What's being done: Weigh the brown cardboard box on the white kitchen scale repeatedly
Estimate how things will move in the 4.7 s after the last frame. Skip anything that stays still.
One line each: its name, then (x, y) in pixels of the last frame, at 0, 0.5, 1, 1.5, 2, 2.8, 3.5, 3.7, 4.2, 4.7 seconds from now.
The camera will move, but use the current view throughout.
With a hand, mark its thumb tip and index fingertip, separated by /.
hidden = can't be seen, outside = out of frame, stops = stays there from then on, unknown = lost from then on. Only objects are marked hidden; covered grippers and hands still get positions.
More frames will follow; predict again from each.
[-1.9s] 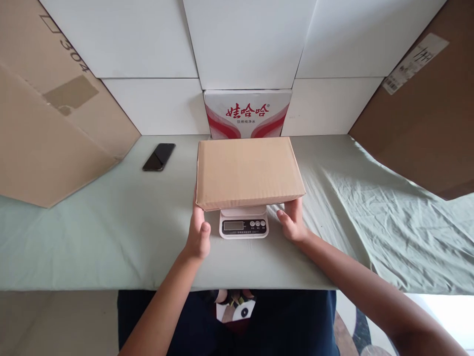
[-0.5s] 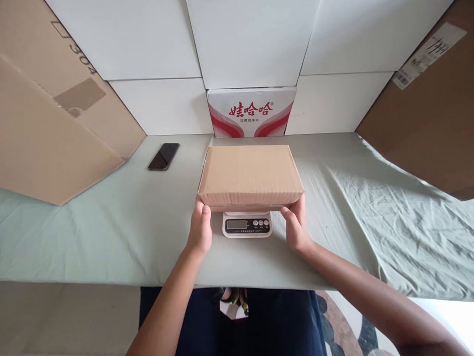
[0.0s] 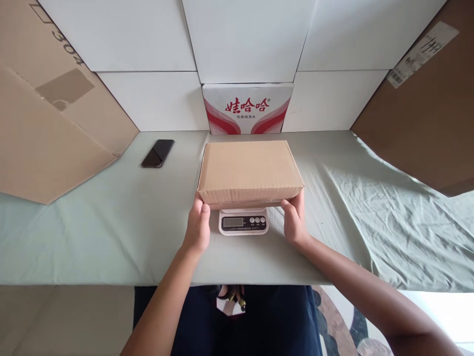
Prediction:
brown cardboard box: (250, 173) (248, 174) (248, 174) (248, 174) (248, 174) (247, 176) (252, 176) (247, 157) (242, 146) (245, 148)
left hand: (204, 204)/(210, 185) (189, 201)/(195, 175) (176, 187)/(196, 171) (185, 190)/(204, 175) (190, 194)/(202, 176) (198, 193)/(207, 176) (202, 208)/(207, 182) (197, 179)/(206, 159) (205, 158)/(213, 152) (210, 157)/(218, 154)
right hand: (281, 200)/(284, 178) (307, 184)/(307, 162) (298, 178)/(291, 172) (294, 182)/(286, 180) (292, 182)/(285, 182) (294, 180)/(287, 187) (297, 196)/(286, 182) (284, 175)/(282, 160) (265, 161)/(273, 146) (266, 161)/(273, 148)

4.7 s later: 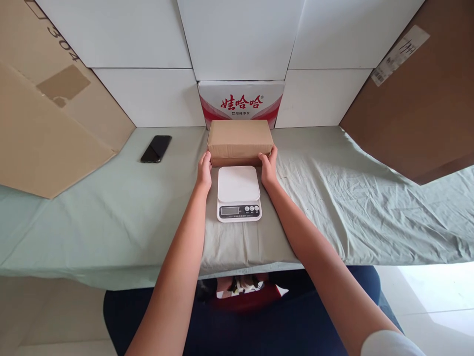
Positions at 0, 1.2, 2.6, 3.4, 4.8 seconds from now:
brown cardboard box: (240, 142) (240, 142) (239, 134) (240, 168) (240, 168)
right hand: (260, 154)/(266, 143) (260, 155)/(262, 145) (258, 153)/(264, 137) (266, 192)/(270, 172) (275, 187)/(276, 173)

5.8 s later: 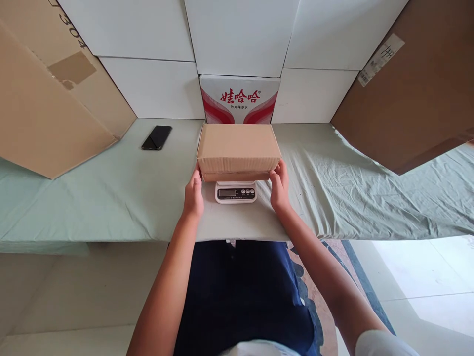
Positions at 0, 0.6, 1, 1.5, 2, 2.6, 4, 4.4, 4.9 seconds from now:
brown cardboard box: (238, 151) (232, 131) (234, 134) (234, 133) (240, 135) (239, 151) (234, 128) (237, 133) (236, 134)
left hand: (196, 178)/(204, 161) (200, 137)/(206, 142) (200, 138)/(206, 137) (205, 140)/(213, 140) (196, 167)/(206, 150) (197, 180)/(206, 163) (195, 135)/(209, 133) (196, 136)/(209, 136) (188, 135)/(201, 133)
right hand: (271, 169)/(271, 156) (252, 141)/(259, 124) unknown

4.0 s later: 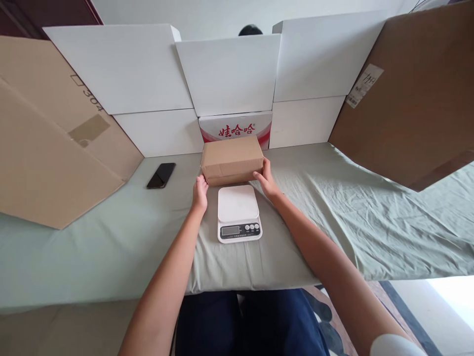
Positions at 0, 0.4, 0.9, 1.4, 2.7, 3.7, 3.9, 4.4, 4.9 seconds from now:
brown cardboard box: (232, 160) (235, 164) (235, 164) (237, 158) (236, 185) stops
left hand: (195, 172)/(209, 166) (197, 172)/(209, 168) (188, 172)/(202, 166) (209, 180)/(212, 168) (197, 226)/(200, 202) (199, 222)/(201, 200) (199, 222)/(201, 200) (191, 220)/(193, 197) unknown
right hand: (253, 169)/(257, 154) (254, 169)/(260, 159) (263, 168)/(264, 158) (254, 175)/(259, 159) (266, 209)/(265, 185) (268, 213)/(266, 190) (268, 213)/(267, 190) (271, 209)/(273, 184) (269, 209)/(267, 186)

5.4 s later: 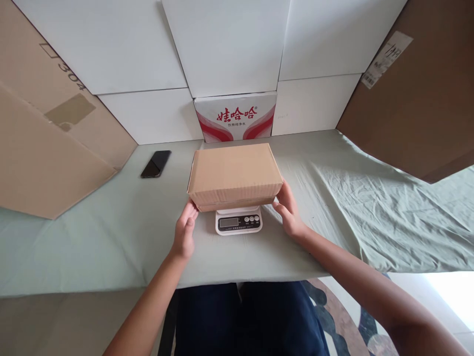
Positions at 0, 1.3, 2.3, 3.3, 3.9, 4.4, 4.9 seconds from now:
brown cardboard box: (235, 177) (234, 151) stops
left hand: (190, 216)/(197, 192) (189, 160)/(194, 156) (203, 162)/(213, 160) stops
right hand: (274, 201)/(275, 172) (265, 161)/(272, 145) (256, 164)/(253, 154) (255, 164)/(254, 153) (256, 165)/(254, 154) (256, 164)/(254, 154) (254, 166)/(256, 148)

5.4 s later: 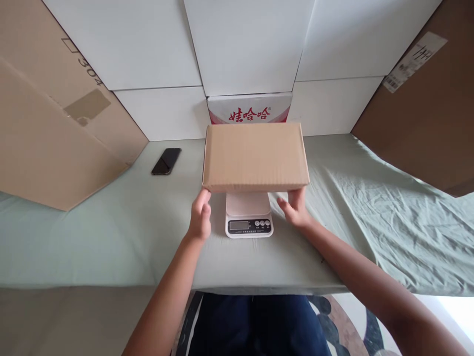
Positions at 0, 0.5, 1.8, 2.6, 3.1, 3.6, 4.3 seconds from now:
brown cardboard box: (255, 158) (248, 178) (248, 179) (248, 179) (248, 178) (246, 142) (242, 152)
left hand: (206, 202)/(218, 181) (203, 215)/(213, 191) (194, 218)/(197, 189) (191, 215)/(193, 187) (199, 217)/(206, 192) (206, 159)/(216, 153) (176, 161)/(188, 156)
right hand: (277, 198)/(290, 165) (274, 206)/(285, 175) (282, 203)/(295, 173) (286, 198)/(294, 170) (279, 203)/(286, 176) (270, 156)/(277, 137) (293, 157)/(297, 149)

